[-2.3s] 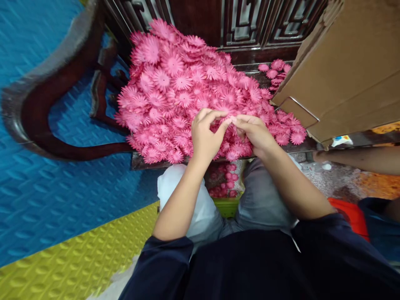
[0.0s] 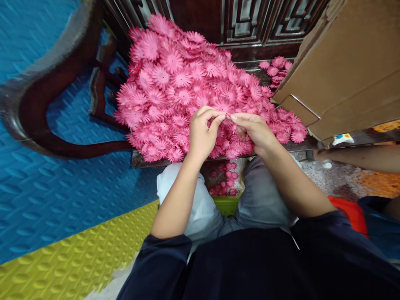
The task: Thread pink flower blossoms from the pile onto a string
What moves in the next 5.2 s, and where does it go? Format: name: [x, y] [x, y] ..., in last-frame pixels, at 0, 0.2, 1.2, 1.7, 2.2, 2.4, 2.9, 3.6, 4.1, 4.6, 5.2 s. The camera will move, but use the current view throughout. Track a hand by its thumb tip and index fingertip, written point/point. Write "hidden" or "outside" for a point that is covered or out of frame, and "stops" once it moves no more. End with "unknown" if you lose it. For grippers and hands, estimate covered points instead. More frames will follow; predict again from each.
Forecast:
left hand: [226, 114]/[227, 118] [223, 112]/[225, 118] [231, 117]/[228, 119] [231, 116]/[230, 115] [234, 116]/[230, 116] [231, 113]/[230, 115] [235, 116]/[233, 116] [231, 113]/[230, 116] [229, 115]/[226, 117] [229, 116]/[223, 116] [222, 107]/[218, 114]

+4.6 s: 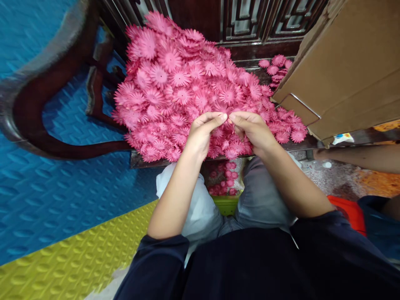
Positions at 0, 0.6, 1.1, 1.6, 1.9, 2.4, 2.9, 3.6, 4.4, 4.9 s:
pink flower blossom: [228, 117] [224, 114] [208, 104] [190, 103] [214, 108] [232, 120] [233, 111] [230, 117] [227, 115] [208, 104]
pink flower blossom: hidden hidden [225, 108] [243, 104] [231, 112] hidden hidden hidden hidden hidden
left hand: [228, 116]/[222, 116] [221, 106]/[217, 114] [200, 102]/[200, 109] [175, 99]/[177, 104] [212, 107]/[210, 110] [227, 112]/[233, 111] [224, 117]/[223, 111] [226, 116]/[227, 122] [221, 106]/[218, 115] [204, 102]/[203, 110]
right hand: [227, 113]/[229, 125] [226, 111]/[230, 123] [229, 111]/[232, 122] [252, 101]/[252, 112] [236, 112]/[239, 120] [234, 109]/[236, 117] [239, 107]/[238, 113] [232, 115]/[232, 121] [238, 108]/[242, 119] [253, 93]/[248, 99]

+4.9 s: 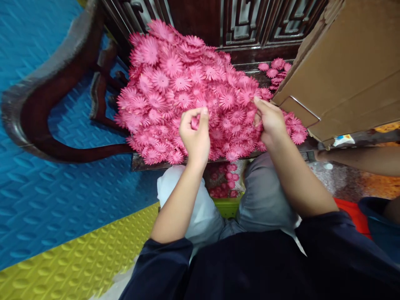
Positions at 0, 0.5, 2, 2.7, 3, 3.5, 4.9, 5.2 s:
pink flower blossom: [209, 108] [219, 116] [194, 108] [214, 113] [216, 114] hidden hidden hidden
pink flower blossom: hidden hidden [241, 104] [235, 105] [235, 107] [230, 111] [227, 117] [227, 118]
left hand: [205, 106]/[204, 113] [219, 112]/[219, 117] [187, 101]/[192, 109] [213, 109]/[214, 115] [214, 109]/[214, 115] [208, 110]/[197, 104] [223, 116]/[224, 119] [225, 120]/[225, 120]
right hand: [253, 96]/[248, 103] [259, 96]/[255, 96] [241, 106]/[250, 118] [237, 111]/[250, 123] [238, 113]/[249, 122] [233, 115]/[246, 125] [229, 118]/[230, 124] [227, 119]/[230, 126]

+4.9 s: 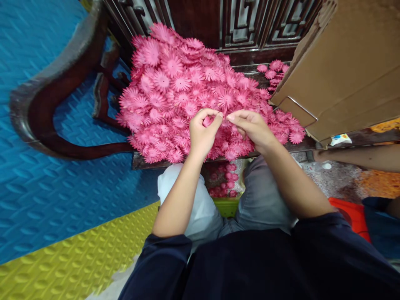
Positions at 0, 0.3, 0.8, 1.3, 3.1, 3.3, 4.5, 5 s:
pink flower blossom: [224, 115] [224, 116] [225, 117] [238, 102] hidden hidden hidden hidden
pink flower blossom: hidden hidden hidden hidden [216, 122] [222, 119] [226, 118] [228, 117]
left hand: [221, 115]/[222, 117] [223, 118]/[223, 118] [220, 114]/[215, 116] [180, 97]/[179, 107] [201, 104]/[220, 112] [216, 110]/[217, 107] [226, 119]/[227, 118] [229, 117]/[226, 118]
right hand: [226, 116]/[228, 122] [224, 116]/[227, 123] [225, 116]/[229, 122] [243, 103]/[242, 110] [219, 122]/[221, 125] [227, 114]/[229, 119] [226, 118]/[229, 114] [227, 114]/[233, 116]

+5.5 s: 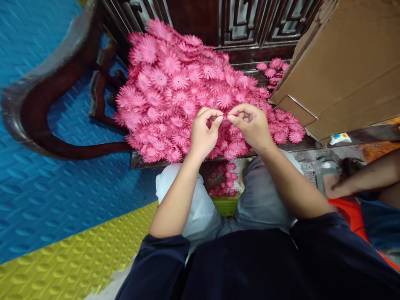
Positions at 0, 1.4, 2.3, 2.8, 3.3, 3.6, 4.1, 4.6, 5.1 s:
pink flower blossom: [225, 116] [226, 114] [223, 115] [202, 109] [210, 104] hidden hidden hidden hidden
stack of pink flower blossoms: hidden hidden hidden hidden hidden hidden [231, 127] [247, 120] [233, 124]
left hand: [225, 115]/[224, 118] [223, 118]/[225, 114] [215, 114]/[218, 111] [191, 108]/[195, 105] [200, 101]/[201, 98] [210, 98]/[205, 87] [219, 116]/[224, 110] [242, 125]/[241, 119] [225, 116]/[224, 109]

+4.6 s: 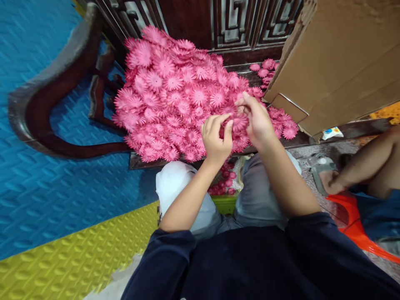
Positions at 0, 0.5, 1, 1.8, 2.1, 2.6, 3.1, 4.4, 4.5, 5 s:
stack of pink flower blossoms: [236, 117] [223, 120] [218, 119] [222, 112] [222, 115] [225, 116] [224, 117] stops
left hand: [231, 121]/[231, 116] [215, 113]/[214, 106] [210, 111]/[208, 103] [221, 114]/[220, 113] [223, 116]/[220, 117] [223, 116]/[223, 119] [220, 116]/[222, 116] [216, 115]/[218, 119] [216, 115]/[219, 119] [220, 116]/[219, 119]
right hand: [244, 91]/[235, 105] [227, 114]/[226, 114] [223, 118]/[222, 115] [226, 111]/[226, 114] [222, 114]/[223, 118] [224, 119]/[226, 118] [222, 119]/[226, 118] [219, 117]/[219, 121] stops

